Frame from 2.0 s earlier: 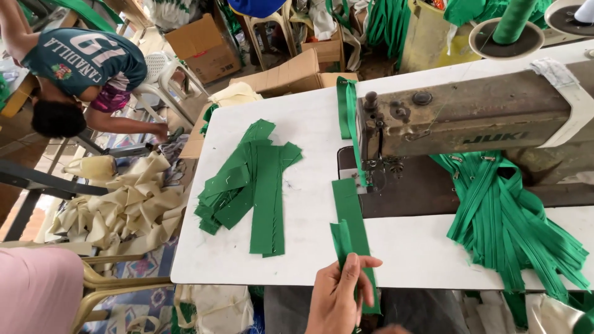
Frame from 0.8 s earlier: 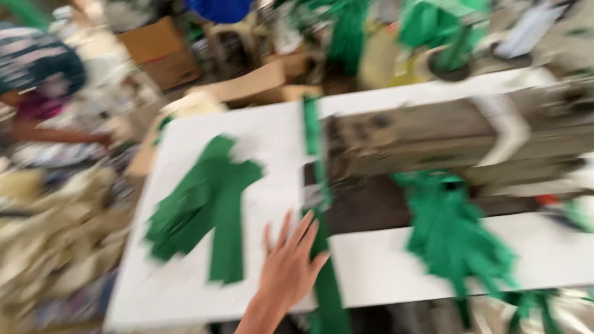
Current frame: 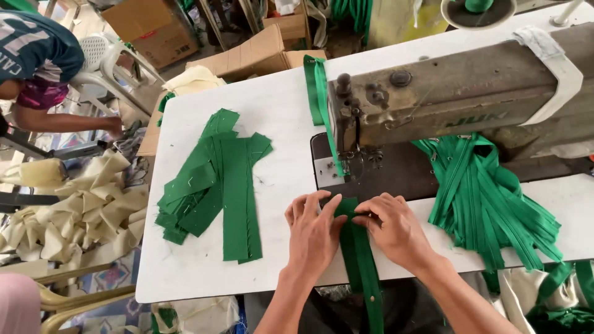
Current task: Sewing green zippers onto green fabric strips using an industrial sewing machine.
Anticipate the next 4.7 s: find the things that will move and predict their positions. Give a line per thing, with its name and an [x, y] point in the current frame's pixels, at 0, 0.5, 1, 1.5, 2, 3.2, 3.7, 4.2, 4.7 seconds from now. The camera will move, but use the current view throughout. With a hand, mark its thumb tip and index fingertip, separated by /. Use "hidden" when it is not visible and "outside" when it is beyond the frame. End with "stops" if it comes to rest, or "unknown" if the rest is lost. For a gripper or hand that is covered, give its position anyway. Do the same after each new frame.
green fabric strip: [350, 249] [349, 253] [351, 259] [358, 263] [354, 265] [360, 271] stops
green zipper: [366, 264] [365, 265] [367, 273] [372, 276] [367, 284] [363, 263] [358, 265] [357, 266] [357, 270]
left hand: [342, 214]/[341, 203] [349, 221]/[344, 205] [358, 230]/[347, 203] [367, 232]/[368, 224] [369, 236]/[367, 238] [362, 242]/[357, 243] [358, 242]/[351, 222] [358, 244]/[351, 230] [354, 255]/[342, 242]
right hand: [357, 217]/[359, 214] [357, 211]/[361, 212] [364, 220]/[364, 221] [366, 224]/[370, 215] [368, 227]/[371, 230] [361, 239]/[363, 243] [366, 235]/[366, 238] [364, 237]/[360, 237] [363, 231]/[365, 240]

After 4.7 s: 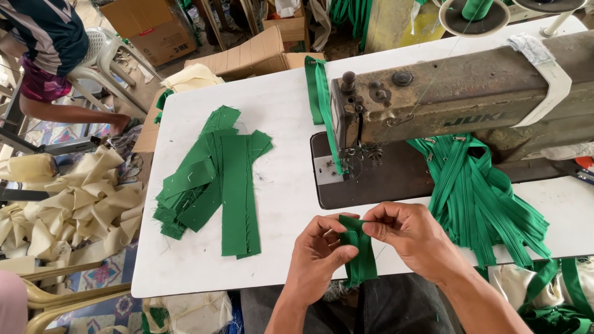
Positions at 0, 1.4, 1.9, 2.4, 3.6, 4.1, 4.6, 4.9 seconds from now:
green fabric strip: [360, 259] [353, 263] [355, 260] [356, 260] [349, 260] [339, 269] [348, 259] [344, 254]
green zipper: [356, 262] [361, 260] [360, 258] [361, 259] [357, 259] [346, 269] [353, 260] [351, 256]
left hand: [354, 246]/[343, 235] [358, 239]/[357, 231] [354, 237]/[353, 230] [355, 239]/[354, 234] [351, 234]/[349, 222] [351, 245]/[354, 219] [354, 234]/[349, 208] [345, 223]/[336, 201]
right hand: [363, 225]/[364, 233] [365, 232]/[359, 216] [370, 231]/[368, 231] [361, 236]/[363, 223] [368, 228]/[357, 229] [363, 238]/[362, 231] [365, 234]/[368, 233] [354, 250]/[356, 205]

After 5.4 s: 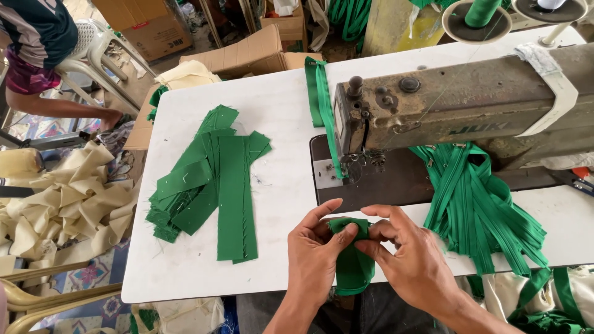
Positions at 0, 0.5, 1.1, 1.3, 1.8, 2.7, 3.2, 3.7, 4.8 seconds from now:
green fabric strip: [351, 266] [353, 266] [354, 253] [356, 253] [351, 249] [352, 245] [353, 243] [352, 241] [349, 238]
green zipper: [366, 264] [369, 259] [366, 245] [367, 244] [365, 242] [361, 242] [363, 241] [362, 240] [359, 235]
left hand: [356, 227]/[344, 202] [356, 221]/[343, 204] [343, 205]/[342, 190] [340, 209]/[345, 191] [337, 218]/[346, 193] [339, 219]/[347, 192] [340, 220]/[346, 193] [343, 218]/[345, 192] [341, 207]/[343, 181]
right hand: [360, 245]/[364, 212] [363, 222]/[360, 214] [350, 188]/[355, 192] [349, 189]/[356, 191] [349, 190]/[358, 181] [356, 216]/[354, 207] [355, 215]/[353, 198] [354, 220]/[352, 190] [353, 208]/[350, 180]

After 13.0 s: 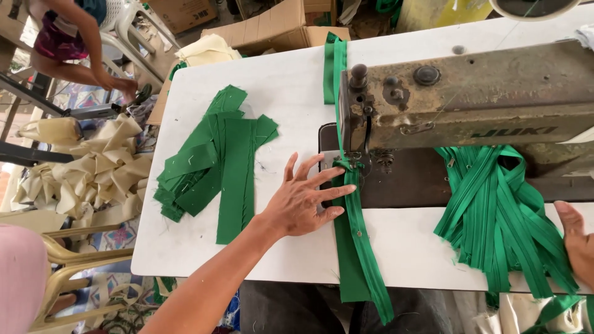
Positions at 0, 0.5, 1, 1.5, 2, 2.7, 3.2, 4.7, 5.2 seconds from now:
green fabric strip: [345, 235] [344, 233] [349, 233] [353, 238] [343, 229] [337, 222] [334, 203] [333, 191] [332, 190]
green zipper: [362, 241] [362, 241] [363, 235] [363, 244] [357, 241] [353, 231] [349, 217] stops
left hand: [341, 209]/[355, 189] [337, 203]/[350, 184] [338, 212]/[348, 189] [354, 219]/[367, 221] [351, 235]/[348, 189] [348, 239]/[344, 184] [348, 221]/[343, 169] [339, 201]/[341, 185] [334, 202]/[345, 186]
right hand: [562, 222]/[564, 200] [547, 237]/[567, 239] [367, 261]/[386, 269] [375, 215]/[364, 203] [366, 224]/[359, 221] [360, 232]/[351, 223] [362, 217]/[351, 206] [403, 221]/[390, 205] unknown

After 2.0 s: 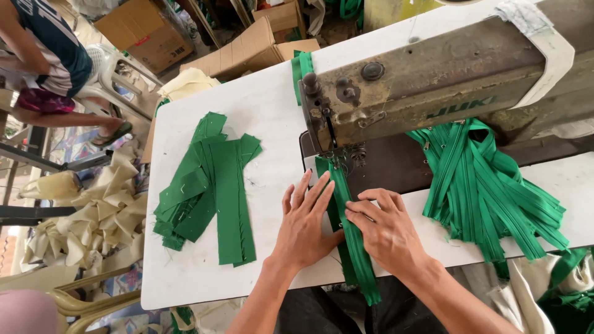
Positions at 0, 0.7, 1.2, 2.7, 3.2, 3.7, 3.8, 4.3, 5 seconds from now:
green fabric strip: [336, 223] [329, 217] [324, 201] [321, 189] [319, 188] [321, 188] [321, 186] [321, 191] [324, 192]
green zipper: [351, 232] [345, 223] [340, 211] [341, 210] [340, 209] [342, 208] [342, 207] [343, 209] [351, 198]
left hand: [345, 228]/[333, 184] [342, 232]/[330, 180] [339, 215]/[327, 167] [328, 197]/[327, 182] [323, 200]/[331, 182] [325, 199]/[332, 182] [324, 198]/[331, 180] [329, 197]/[323, 189] [332, 186]/[324, 179]
right hand: [356, 214]/[349, 213] [352, 223]/[342, 216] [353, 208]/[340, 201] [387, 204]/[372, 191] unknown

